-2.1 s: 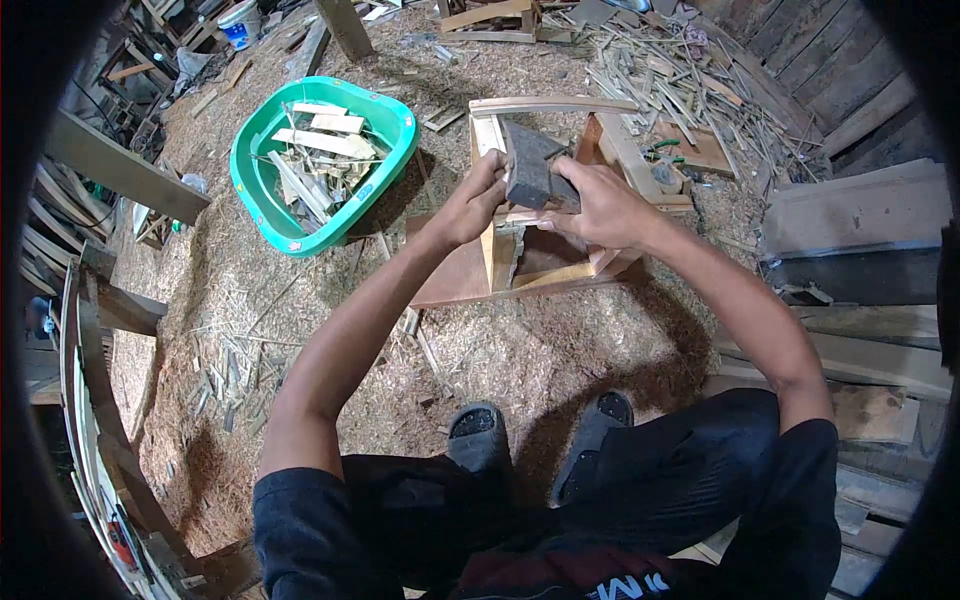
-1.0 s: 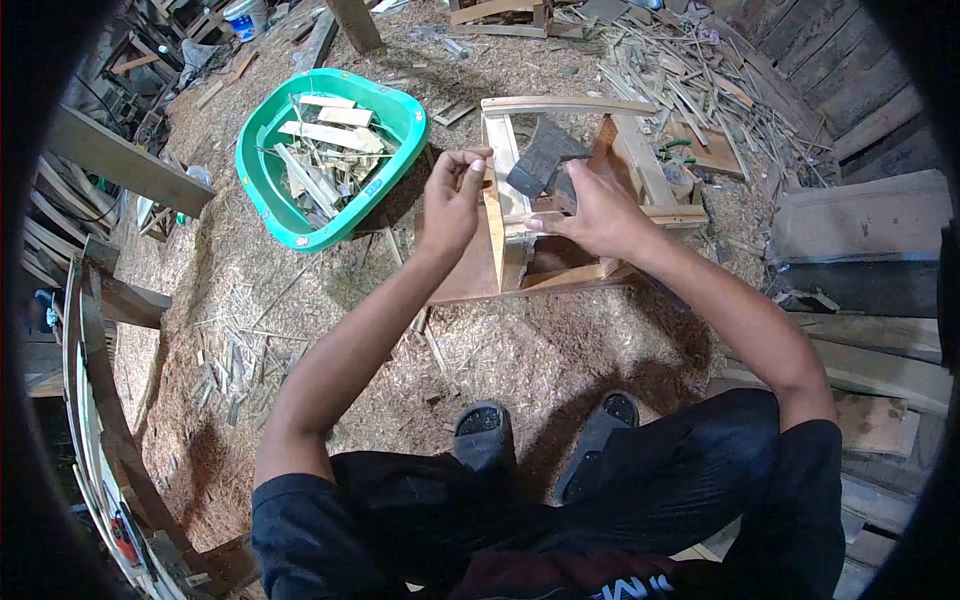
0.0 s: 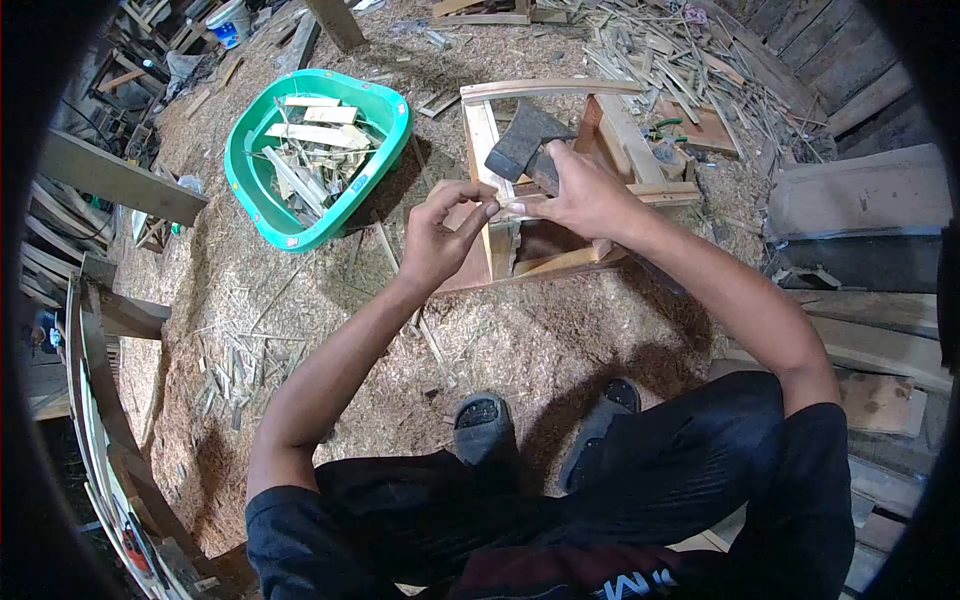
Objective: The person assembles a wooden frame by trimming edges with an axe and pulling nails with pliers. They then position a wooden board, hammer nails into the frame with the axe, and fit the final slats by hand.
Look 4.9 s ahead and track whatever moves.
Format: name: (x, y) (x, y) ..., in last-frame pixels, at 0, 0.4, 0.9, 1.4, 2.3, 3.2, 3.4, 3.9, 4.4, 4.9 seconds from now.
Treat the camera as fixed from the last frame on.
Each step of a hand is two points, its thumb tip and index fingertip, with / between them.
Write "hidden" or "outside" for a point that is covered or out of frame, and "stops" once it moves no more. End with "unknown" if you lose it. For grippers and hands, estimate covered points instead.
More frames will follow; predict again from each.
axe with dark metal head: (526, 144) (525, 144) (526, 145) (524, 117) (503, 132) (561, 127) (561, 127) (558, 136) stops
left hand: (493, 209)/(491, 197) (495, 216)/(497, 206) (493, 215)/(493, 208) (495, 215)/(497, 208) (497, 214)/(498, 203) (494, 208)/(496, 203) (490, 209)/(495, 201) (502, 217)/(495, 202) (510, 216)/(514, 205) (449, 152)/(467, 151)
right hand: (515, 207)/(549, 158) (517, 207)/(547, 158) (515, 204)/(544, 160) (531, 167)/(548, 143) (523, 187)/(531, 151) (543, 154)/(549, 161) (545, 160)/(552, 163) (546, 162)/(553, 170) stops

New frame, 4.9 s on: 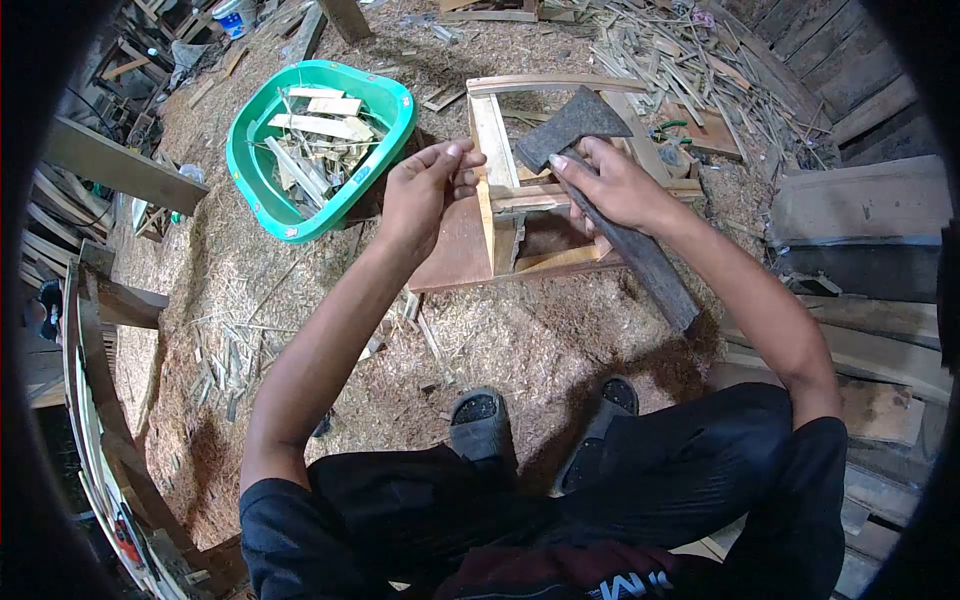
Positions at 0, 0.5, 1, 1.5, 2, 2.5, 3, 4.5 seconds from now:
left hand: (454, 143)/(472, 143) (494, 154)/(501, 162) (510, 156)/(516, 164) (508, 162)/(516, 163) (506, 159)/(522, 157) (461, 162)/(466, 153) (494, 197)/(498, 188) (500, 206)/(496, 200)
right hand: (553, 157)/(561, 167) (551, 157)/(564, 170) (558, 152)/(568, 171) (526, 190)/(549, 154) (530, 203)/(560, 152) (532, 210)/(562, 162) (531, 207)/(556, 156) (530, 199)/(553, 146)

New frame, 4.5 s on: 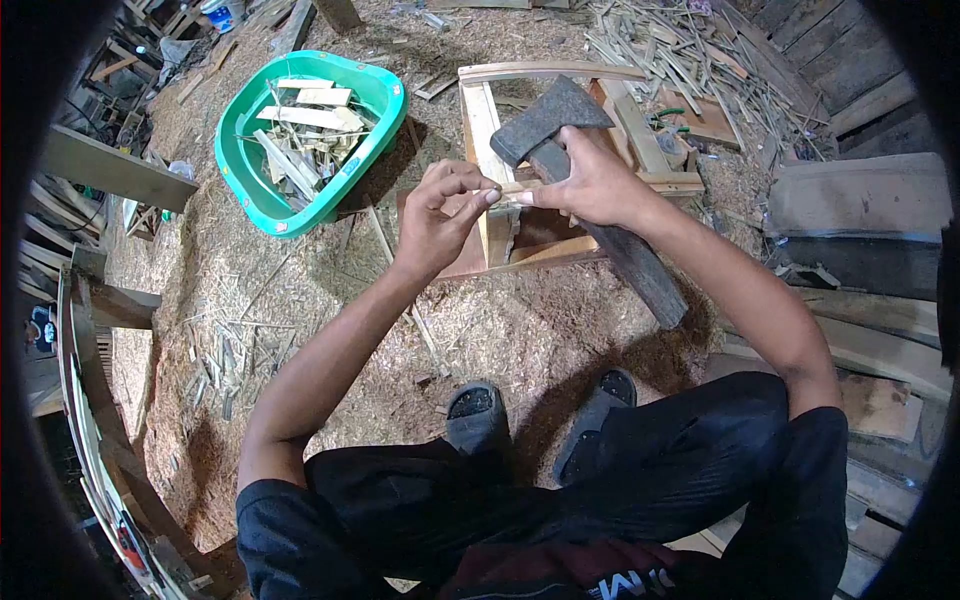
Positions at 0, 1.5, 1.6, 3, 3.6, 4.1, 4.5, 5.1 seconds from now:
axe with dark metal head: (546, 123) (511, 105) (513, 115) (507, 119) (514, 100) (551, 115) (515, 107) (523, 104)
left hand: (494, 197)/(490, 190) (494, 198)/(495, 188) (494, 199)/(495, 189) (493, 198)/(496, 186) (492, 198)/(495, 186) (492, 196)/(495, 187) (494, 202)/(493, 183) (509, 219)/(489, 178)
right hand: (526, 189)/(550, 134) (525, 173)/(545, 139) (524, 178)/(547, 147) (523, 184)/(539, 151) (529, 171)/(547, 136) (544, 196)/(570, 158) (546, 180)/(541, 141) (545, 168)/(556, 142)

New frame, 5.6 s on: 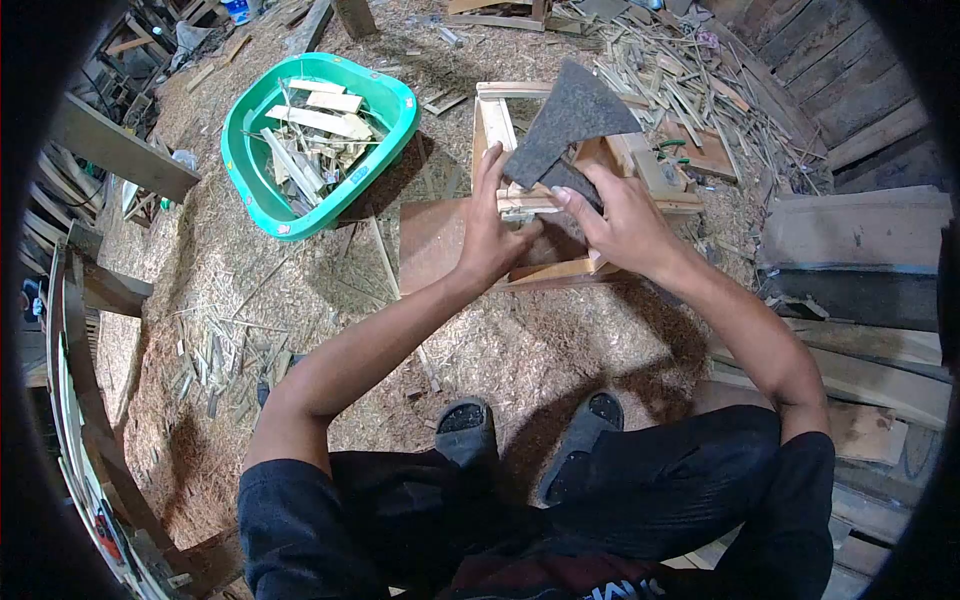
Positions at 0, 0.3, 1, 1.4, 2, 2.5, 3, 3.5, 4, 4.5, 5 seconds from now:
axe with dark metal head: (562, 127) (547, 141) (534, 137) (527, 123) (524, 127) (564, 118) (563, 132) (558, 132) (532, 134) (538, 122) (524, 153)
left hand: (532, 218)/(499, 144) (528, 226)/(495, 154) (531, 234)/(495, 158) (534, 240)/(498, 163) (527, 233)/(500, 171) (532, 242)/(498, 167) (514, 233)/(509, 201) (507, 210)/(507, 197) (503, 217)/(506, 213) stops
right hand: (565, 192)/(571, 180) (560, 207)/(566, 196) (565, 196)/(567, 165) (562, 191)/(564, 157) (560, 189)/(565, 166) (574, 178)/(578, 164) (566, 187)/(572, 188) (561, 189)/(571, 192) (561, 196)/(572, 176) stops

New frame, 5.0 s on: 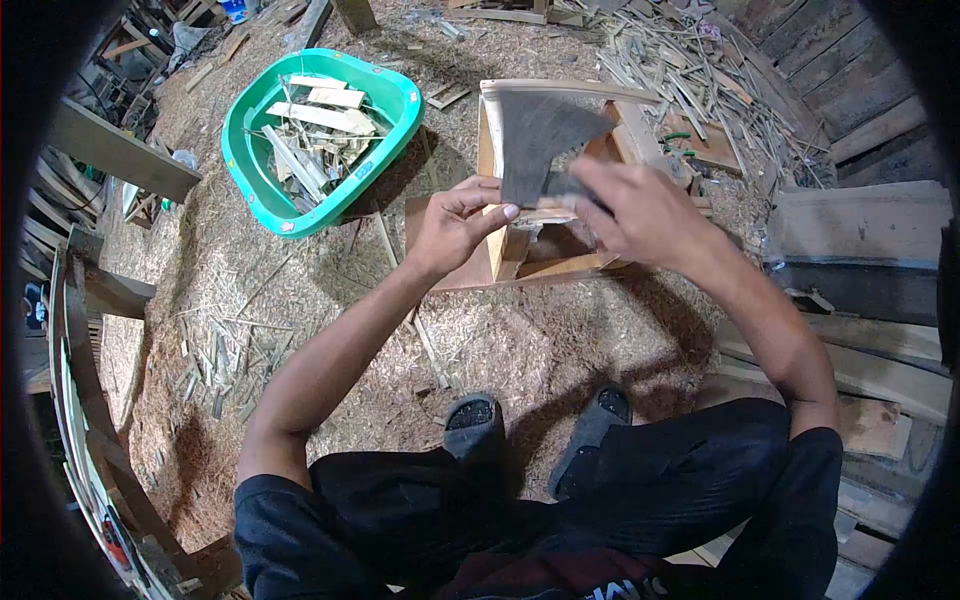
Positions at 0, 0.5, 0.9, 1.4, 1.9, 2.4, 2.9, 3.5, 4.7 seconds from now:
axe with dark metal head: (537, 147) (551, 110) (560, 97) (576, 102) (544, 130) (546, 133) (543, 126) (537, 150) (552, 110)
right hand: (575, 194)/(581, 166) (578, 176)/(579, 147) (579, 172)/(582, 144) (584, 172)/(590, 157) (578, 202)/(580, 169) (578, 200)/(577, 163) (578, 191)/(579, 157) (581, 206)/(574, 170) (582, 183)/(581, 141)

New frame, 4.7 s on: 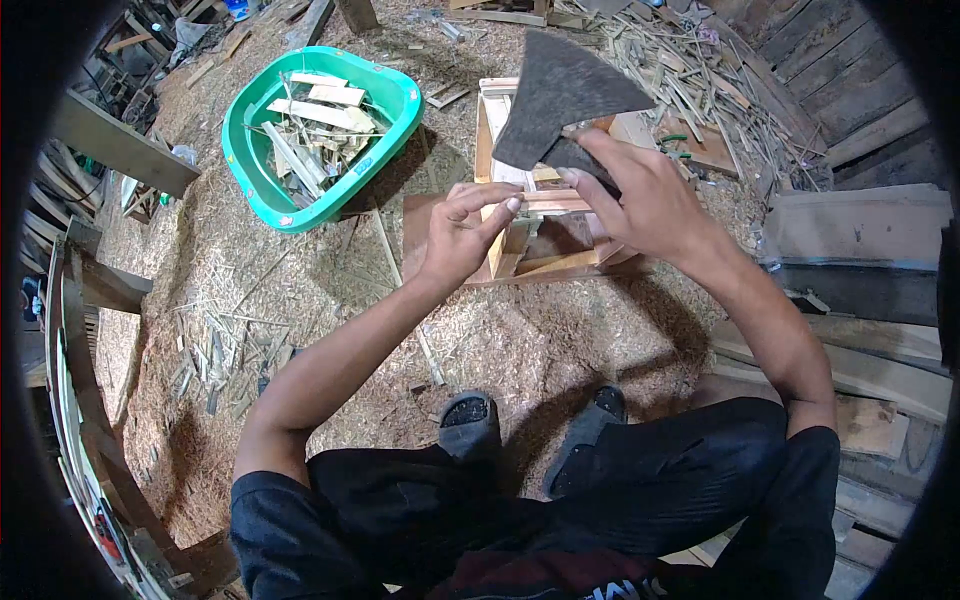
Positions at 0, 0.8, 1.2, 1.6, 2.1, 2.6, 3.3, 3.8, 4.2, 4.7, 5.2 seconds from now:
axe with dark metal head: (550, 105) (584, 101) (582, 116) (585, 124) (548, 139) (564, 108) (552, 115) (570, 102) (562, 114) (553, 139) (576, 103)
right hand: (578, 176)/(578, 135) (586, 175)/(588, 145) (586, 182)/(589, 165) (583, 178)/(589, 174) (579, 202)/(579, 172) (587, 181)/(584, 145) (581, 185)/(579, 152) (585, 174)/(586, 141) (581, 183)/(583, 151) (582, 200)/(583, 168) (589, 177)/(587, 150)

